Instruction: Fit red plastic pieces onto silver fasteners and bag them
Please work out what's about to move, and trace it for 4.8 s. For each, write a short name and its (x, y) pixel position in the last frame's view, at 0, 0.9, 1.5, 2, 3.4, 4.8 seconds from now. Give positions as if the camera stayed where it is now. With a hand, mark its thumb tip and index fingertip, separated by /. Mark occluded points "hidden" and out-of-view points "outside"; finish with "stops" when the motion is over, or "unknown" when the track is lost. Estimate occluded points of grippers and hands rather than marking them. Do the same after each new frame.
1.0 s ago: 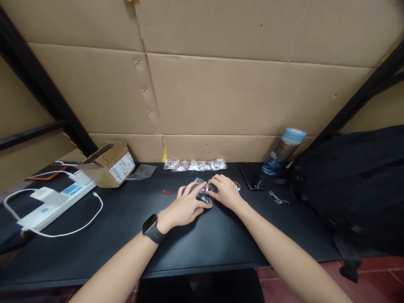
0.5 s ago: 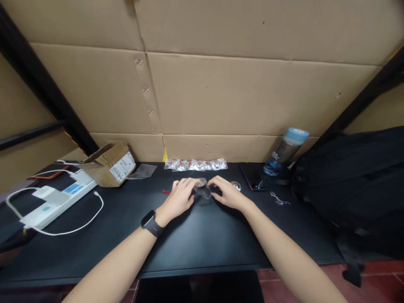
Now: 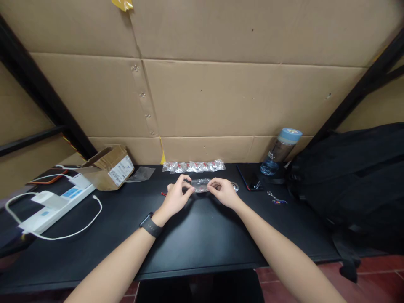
clear plastic bag: (199, 185) (201, 187) (181, 166) (169, 167) stops
clear plastic bag: (142, 173) (142, 173) (142, 173) (144, 174) (207, 179) (207, 179)
round silver fastener: (235, 187) (235, 187) (233, 185) (231, 184) (225, 185) (202, 188)
small red plastic piece: (180, 193) (180, 193) (180, 193) (180, 193) (187, 189) (199, 188)
left hand: (193, 188)/(191, 182) (200, 192)/(202, 185) (182, 166)/(180, 161) (146, 187)/(150, 179) (189, 185)/(189, 188) (199, 189)/(201, 191)
right hand: (209, 187)/(208, 188) (207, 186)/(203, 188) (226, 175)/(221, 175) (232, 188)/(224, 181) (228, 192)/(221, 183) (202, 197)/(204, 186)

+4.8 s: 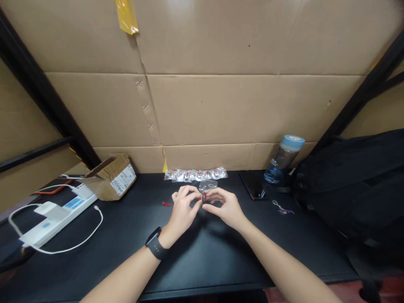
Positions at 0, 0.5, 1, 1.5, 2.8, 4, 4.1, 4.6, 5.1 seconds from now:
round silver fastener: (204, 198) (205, 198) (208, 209) (211, 220) stops
round silver fastener: hidden (235, 199) (235, 199) (228, 198) (232, 203) (204, 196) stops
small red plastic piece: (201, 198) (203, 199) (209, 205) (212, 219) stops
small red plastic piece: (166, 204) (166, 204) (166, 204) hidden hidden (202, 197) stops
left hand: (200, 199)/(203, 201) (202, 200)/(203, 200) (209, 208)/(210, 201) (175, 204)/(180, 199) (192, 190)/(195, 191) (202, 199)/(204, 198) stops
right hand: (204, 208)/(206, 196) (209, 200)/(208, 203) (210, 206)/(211, 208) (220, 203)/(219, 202) (236, 209)/(226, 201) (205, 209)/(205, 192) (204, 209)/(205, 193) (204, 209)/(206, 194) (208, 199)/(207, 200)

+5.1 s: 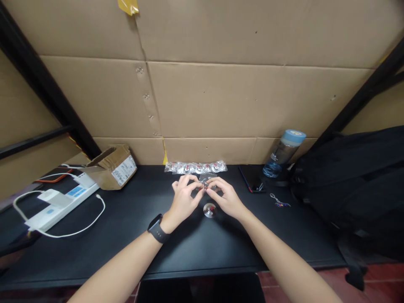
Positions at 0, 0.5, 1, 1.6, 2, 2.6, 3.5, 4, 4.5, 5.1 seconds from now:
round silver fastener: (210, 210) (210, 210) (210, 210) (208, 211) (215, 180) (211, 184) (208, 190) (217, 182) (225, 195) (226, 194)
round silver fastener: (206, 186) (203, 193) (198, 197) (199, 193) (202, 193) (200, 182) (205, 189) (216, 182) (225, 195) (226, 194)
small red plastic piece: (211, 210) (211, 210) (210, 209) (209, 208) (219, 179) (214, 184) (210, 190) (221, 182) hidden hidden
small red plastic piece: (204, 188) (206, 194) (203, 197) (198, 192) (200, 192) (198, 182) (203, 187) hidden hidden hidden
left hand: (202, 189)/(203, 189) (206, 197)/(207, 188) (204, 197)/(203, 199) (197, 190)/(198, 193) (199, 190)/(200, 193) (199, 183)/(199, 183) (203, 189)/(205, 188) (202, 194)/(205, 192) (208, 209)/(214, 199) (208, 210)/(213, 199)
right hand: (208, 190)/(207, 192) (209, 194)/(209, 196) (210, 203)/(209, 199) (216, 209)/(211, 211) (220, 181)/(220, 181) (214, 186)/(214, 186) (210, 190)/(208, 179) (216, 187)/(216, 176) (224, 200)/(220, 192) (223, 200)/(221, 195)

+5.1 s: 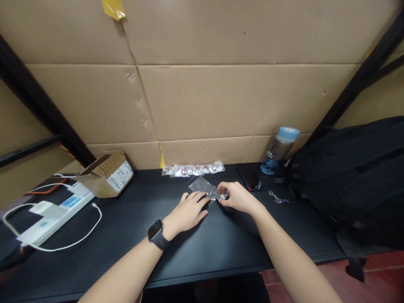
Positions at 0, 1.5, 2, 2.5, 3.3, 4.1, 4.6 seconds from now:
clear plastic bag: (203, 187) (196, 191) (204, 192) (205, 195) (207, 219) (209, 227) (191, 223)
round silver fastener: (224, 194) (202, 189) (206, 186) (205, 191) (206, 205) (208, 211) (191, 205)
round silver fastener: (224, 194) (202, 189) (206, 186) (204, 191) (205, 205) (207, 211) (191, 205)
left hand: (207, 211)/(212, 200) (200, 218)/(211, 208) (195, 207)/(200, 208) (198, 193)/(200, 192) (197, 209)/(202, 201) (201, 211)/(198, 212) (183, 207)/(189, 202)
right hand: (222, 200)/(220, 195) (209, 193)/(211, 188) (206, 191)/(208, 187) (209, 196)/(207, 189) (214, 204)/(206, 201) (212, 206)/(210, 201) (215, 206)/(213, 201)

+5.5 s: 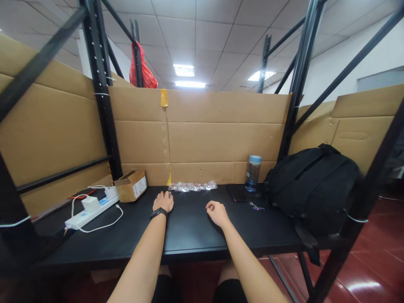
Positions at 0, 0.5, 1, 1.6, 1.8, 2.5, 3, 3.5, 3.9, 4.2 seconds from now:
clear plastic bag: (174, 193) (167, 187) (164, 189) (164, 189) (164, 189) (173, 179) (162, 186) (155, 190) stops
round silver fastener: hidden hidden (164, 189) (164, 189) (166, 187) (173, 180) (192, 200) (196, 200) (198, 204) (197, 192)
round silver fastener: hidden hidden (164, 189) (164, 189) (166, 187) (173, 180) (187, 192) (186, 192) (190, 193) (193, 193)
small red plastic piece: hidden hidden hidden hidden hidden hidden (193, 200) (197, 200) (198, 203) (198, 192)
left hand: (171, 196)/(169, 195) (166, 189)/(165, 185) (165, 197)/(155, 195) (166, 198)/(156, 193) (166, 194)/(164, 187) (169, 177)/(170, 176) (155, 184)/(154, 180) (186, 194)/(191, 194) (189, 194)/(193, 196) (193, 196)/(194, 199)
right hand: (210, 210)/(206, 210) (209, 202)/(207, 199) (205, 200)/(211, 194) (205, 200)/(211, 194) (206, 197)/(210, 192) (200, 189)/(198, 188) (195, 202)/(193, 194) (194, 205)/(191, 200) (198, 204)/(197, 203) (197, 193)/(198, 195)

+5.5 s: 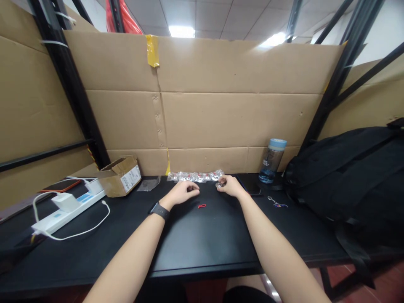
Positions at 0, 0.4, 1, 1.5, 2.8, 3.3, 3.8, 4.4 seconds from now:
clear plastic bag: (174, 177) (174, 177) (174, 177) (174, 177) (190, 184) (195, 182) (197, 189) (196, 185)
round silver fastener: (191, 189) (190, 186) (204, 183) (222, 186) hidden hidden hidden hidden
small red plastic piece: hidden (190, 187) (199, 184) (207, 207) stops
left hand: (197, 192)/(199, 191) (187, 187)/(191, 188) (201, 186)/(200, 188) (205, 205)/(205, 205) (191, 191)/(191, 186) (193, 178)/(195, 180) (195, 177)/(197, 179) (195, 178)/(194, 171)
right hand: (219, 190)/(219, 183) (216, 187)/(216, 183) (200, 193)/(200, 183) (219, 190)/(220, 185) (215, 189)/(214, 184) (202, 185)/(203, 182) (203, 192)/(203, 184) (203, 188)/(202, 189)

